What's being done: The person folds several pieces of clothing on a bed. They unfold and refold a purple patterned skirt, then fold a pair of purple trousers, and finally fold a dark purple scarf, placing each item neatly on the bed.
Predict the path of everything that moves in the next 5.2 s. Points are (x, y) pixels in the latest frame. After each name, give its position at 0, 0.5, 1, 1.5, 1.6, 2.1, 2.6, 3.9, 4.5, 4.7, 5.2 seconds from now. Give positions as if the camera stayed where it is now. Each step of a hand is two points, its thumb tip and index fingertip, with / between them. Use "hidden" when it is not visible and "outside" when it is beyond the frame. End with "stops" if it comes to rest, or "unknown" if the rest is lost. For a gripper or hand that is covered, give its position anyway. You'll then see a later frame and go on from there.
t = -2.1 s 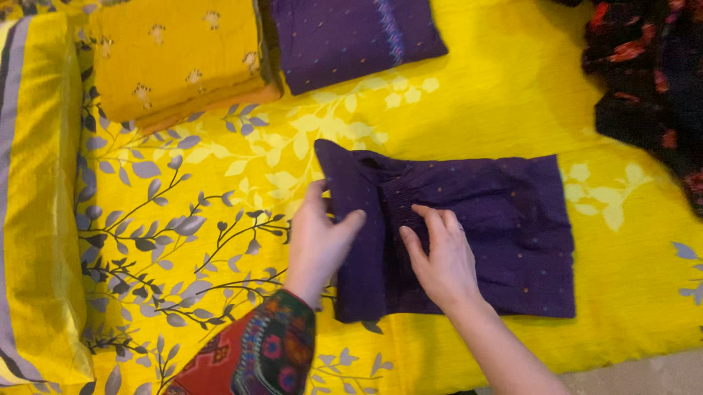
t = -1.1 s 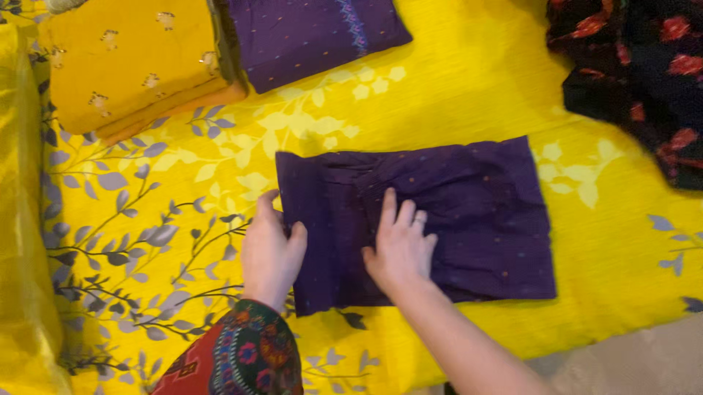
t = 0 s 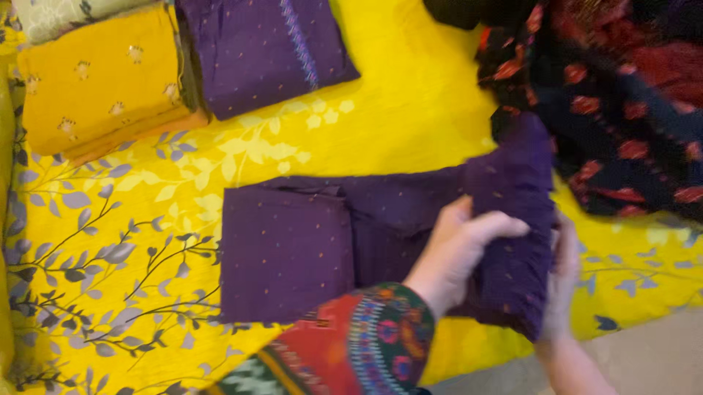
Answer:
purple dotted trousers: (390, 244) (362, 269) (352, 281) (345, 282) (333, 283) (263, 262) (250, 254) (321, 224) (399, 228) (398, 233) (370, 167)
left hand: (515, 225)/(520, 205) (377, 256)/(361, 231) (372, 261)/(348, 240) (361, 260)/(348, 237) (347, 258)/(343, 238) (250, 245)/(256, 234) (236, 219)/(213, 203) (272, 225)/(261, 203) (345, 207)/(320, 202) (357, 234)/(322, 220) (318, 184)/(311, 174)
right hand: (537, 234)/(539, 209) (420, 262)/(431, 217) (432, 274)/(456, 227) (424, 263)/(423, 244) (385, 270)/(395, 233) (245, 272)/(249, 237) (267, 241)/(270, 200) (358, 192)/(367, 188) (453, 228)/(479, 227) (447, 232)/(468, 229) (426, 172)/(429, 160)

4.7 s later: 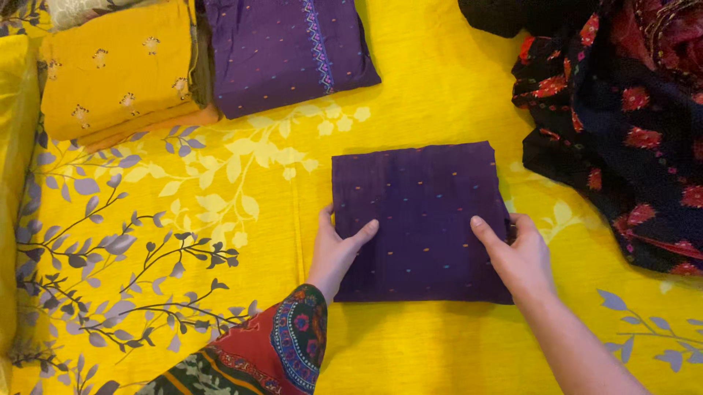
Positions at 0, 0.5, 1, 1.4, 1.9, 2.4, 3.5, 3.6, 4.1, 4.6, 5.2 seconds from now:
purple dotted trousers: (420, 224) (400, 157) outside (282, 25) (255, 35) stops
left hand: (374, 221)/(337, 203) (333, 164)/(327, 153) (201, 7)/(208, 3) (244, 53)/(234, 49) (243, 54)/(207, 19) (341, 37)/(325, 1) outside outside unknown
right hand: (475, 223)/(499, 222) (456, 156)/(461, 142) outside (341, 24)/(359, 13) (352, 42)/(360, 28) (409, 24)/outside outside outside unknown

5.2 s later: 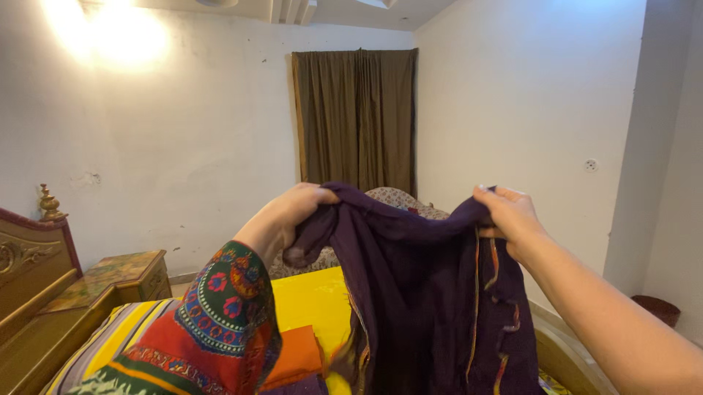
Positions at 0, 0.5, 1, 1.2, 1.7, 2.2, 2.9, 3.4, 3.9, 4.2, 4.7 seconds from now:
dark purple sheer scarf: (428, 291) (370, 275) (381, 254) (393, 247) (412, 261) (428, 271) (463, 259) (419, 268) (407, 265) (397, 273) (413, 291)
left hand: (333, 198)/(340, 204) (359, 178)/(378, 169) (317, 134)/(329, 127) (302, 126)/(311, 118) (266, 161)/(271, 156) (381, 182)/(358, 165) (425, 262)/(425, 259) (387, 208)/(396, 212) (386, 215)/(390, 235) (390, 200)/(384, 212) (304, 267)/(299, 259)
right hand: (474, 188)/(472, 201) (383, 289)/(369, 269) (425, 231)/(410, 239) (436, 238)/(418, 241) (493, 250)/(472, 259) (460, 204)/(446, 208) (441, 178)/(435, 190) (427, 246)/(405, 195) (409, 186)/(404, 191) (385, 194)/(380, 195) (448, 186)/(440, 184)

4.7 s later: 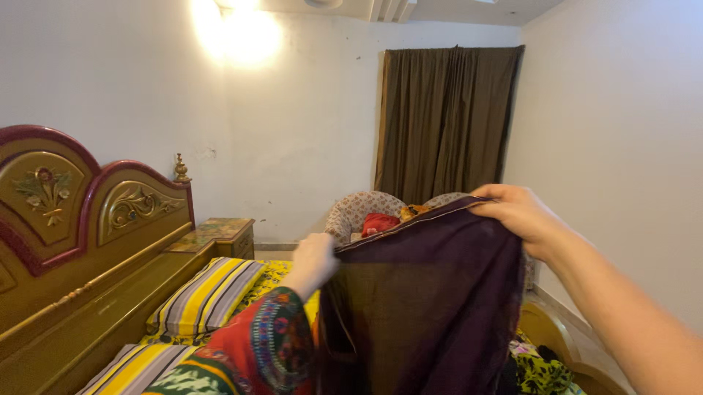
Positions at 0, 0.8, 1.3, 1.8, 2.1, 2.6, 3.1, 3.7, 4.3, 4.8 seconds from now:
dark purple sheer scarf: (423, 302) (426, 360) outside outside outside outside outside outside outside outside
left hand: (332, 258)/(329, 251) (154, 183)/(167, 167) outside outside outside outside/(341, 331) (399, 368)/(403, 356) (298, 259)/(308, 247) outside/(348, 384) outside
right hand: (473, 210)/(466, 207) (649, 295)/(641, 269) (673, 297)/(670, 276) outside outside/(698, 294) (470, 382)/(463, 359) outside outside (470, 384)/(449, 380) outside

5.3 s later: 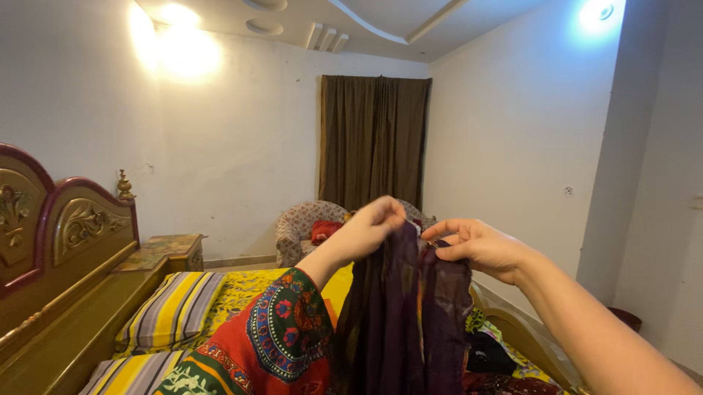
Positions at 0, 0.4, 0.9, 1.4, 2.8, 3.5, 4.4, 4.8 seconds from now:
dark purple sheer scarf: (406, 313) (427, 313) (432, 310) (412, 324) (415, 307) (450, 340) (473, 356) (465, 366)
left hand: (404, 219)/(404, 219) (427, 232)/(428, 248) (434, 238)/(434, 235) (435, 258)/(427, 248) (414, 257)/(399, 243) (406, 284)/(408, 290) (383, 262)/(388, 287) (370, 304)/(369, 305)
right hand: (438, 253)/(424, 241) (446, 245)/(435, 236) (463, 226)/(457, 238) (435, 256)/(427, 262) (424, 180)/(422, 180) (525, 209)/(526, 200) (582, 221)/(582, 210) (574, 232)/(571, 221)

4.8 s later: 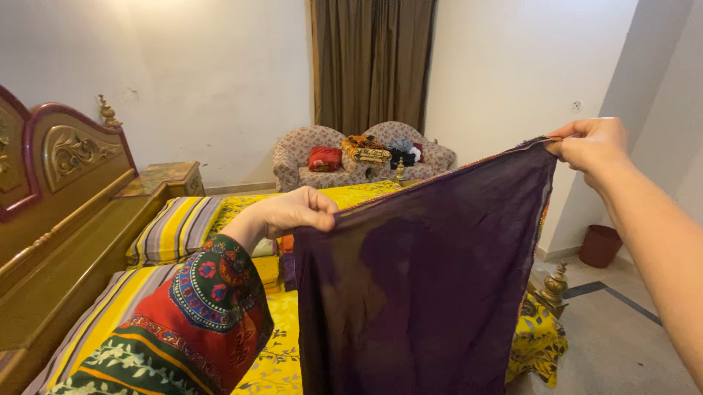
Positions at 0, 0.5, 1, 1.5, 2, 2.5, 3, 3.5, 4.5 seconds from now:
dark purple sheer scarf: (423, 280) (399, 278) (373, 277) (345, 277) (351, 276) (391, 279) (398, 296) (392, 289) (384, 271)
left hand: (330, 224)/(331, 226) (274, 181)/(283, 204) (258, 184)/(257, 197) (329, 168)/(330, 175) (357, 184)/(360, 189) (333, 203)/(341, 212) (323, 237)/(328, 224) (307, 212)/(307, 210) (289, 244)/(283, 244)
right hand: (551, 152)/(550, 140) (552, 146)/(551, 134) (549, 155)/(546, 147) (434, 162)/(418, 153) (393, 190)/(388, 182) (459, 167)/(455, 159) (487, 164)/(483, 156) (471, 159)/(469, 151) (511, 141)/(505, 132)

